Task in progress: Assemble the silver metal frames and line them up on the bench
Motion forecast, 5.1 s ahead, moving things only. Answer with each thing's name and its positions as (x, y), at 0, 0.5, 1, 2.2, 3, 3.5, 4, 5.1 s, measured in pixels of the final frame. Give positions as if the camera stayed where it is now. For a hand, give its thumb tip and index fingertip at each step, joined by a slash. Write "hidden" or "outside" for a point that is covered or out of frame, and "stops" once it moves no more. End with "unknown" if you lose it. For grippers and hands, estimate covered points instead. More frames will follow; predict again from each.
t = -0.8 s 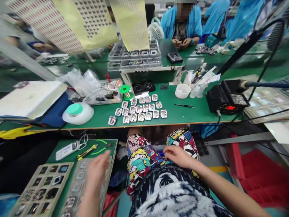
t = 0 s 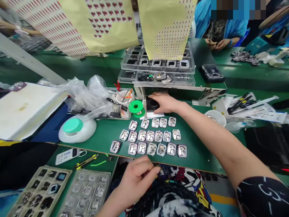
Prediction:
black plastic fixture: (155, 104) (162, 101) (160, 99) (210, 156) stops
left hand: (156, 168)/(150, 177) (145, 131)/(144, 130) (145, 119)/(144, 117) (155, 110)/(157, 114) (146, 107)/(146, 110) stops
right hand: (156, 112)/(149, 97) (162, 109)/(158, 92) (159, 110)/(155, 92) (213, 167)/(203, 146) (160, 115)/(155, 116) (159, 110)/(159, 111) (153, 112)/(153, 110) (152, 110)/(153, 104)

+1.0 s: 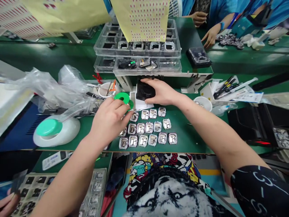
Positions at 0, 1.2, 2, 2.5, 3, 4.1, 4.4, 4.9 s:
black plastic fixture: (147, 89) (198, 139) stops
left hand: (131, 112)/(131, 110) (142, 101)/(146, 105) (132, 99)/(133, 102) (132, 99)/(135, 101) (132, 99)/(134, 99) (132, 98)/(134, 100) (132, 100)/(134, 100) (131, 100)/(135, 100)
right hand: (147, 100)/(140, 81) (200, 149)/(191, 132) (149, 106)/(144, 108) (147, 101)/(148, 102) (141, 104)/(141, 101) (140, 101)/(141, 96) (141, 102)/(140, 96) (140, 100)/(140, 98)

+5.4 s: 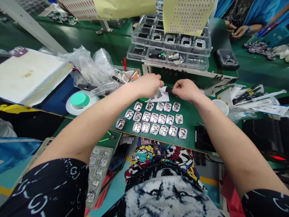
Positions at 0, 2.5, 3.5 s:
left hand: (155, 91)/(160, 89) (30, 149)/(39, 159) (167, 102)/(172, 101)
right hand: (175, 92)/(174, 93) (215, 161)/(208, 139) (213, 149)/(212, 129)

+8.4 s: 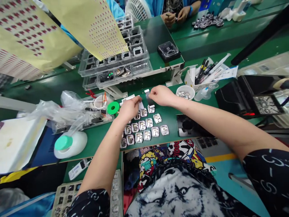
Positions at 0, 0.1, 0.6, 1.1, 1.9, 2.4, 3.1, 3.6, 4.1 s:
black plastic fixture: (191, 127) (191, 127) (191, 127) (191, 127) (182, 128) (183, 128) (183, 129) (126, 100) (130, 101)
dark film strip with white tab: (149, 98) (147, 95) (137, 96) (132, 103) hidden hidden hidden hidden hidden
left hand: (136, 103)/(142, 100) (136, 104)/(142, 101) (132, 104)/(132, 106) (127, 104)/(129, 105) (129, 105)/(134, 102) unknown
right hand: (150, 95)/(153, 99) (148, 93)/(150, 97) (138, 94)/(140, 96) (133, 100)/(134, 99) (193, 138)/(182, 119) unknown

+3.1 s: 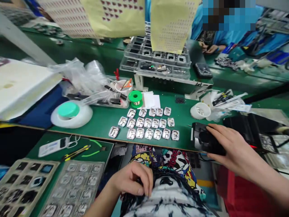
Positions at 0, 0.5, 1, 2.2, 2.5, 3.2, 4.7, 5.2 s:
black plastic fixture: (208, 139) (154, 95) (153, 97) (158, 99) (162, 99) stops
left hand: (148, 191)/(150, 194) (156, 158)/(155, 160) (153, 156)/(153, 158) (159, 157)/(159, 160) (160, 156)/(161, 158) (163, 154)/(163, 152) outside (1, 59)/outside
right hand: (207, 149)/(205, 126) (157, 103)/(153, 88) (157, 105)/(152, 92) (159, 105)/(156, 94) (182, 122)/(178, 121) (185, 147)/(187, 152) unknown

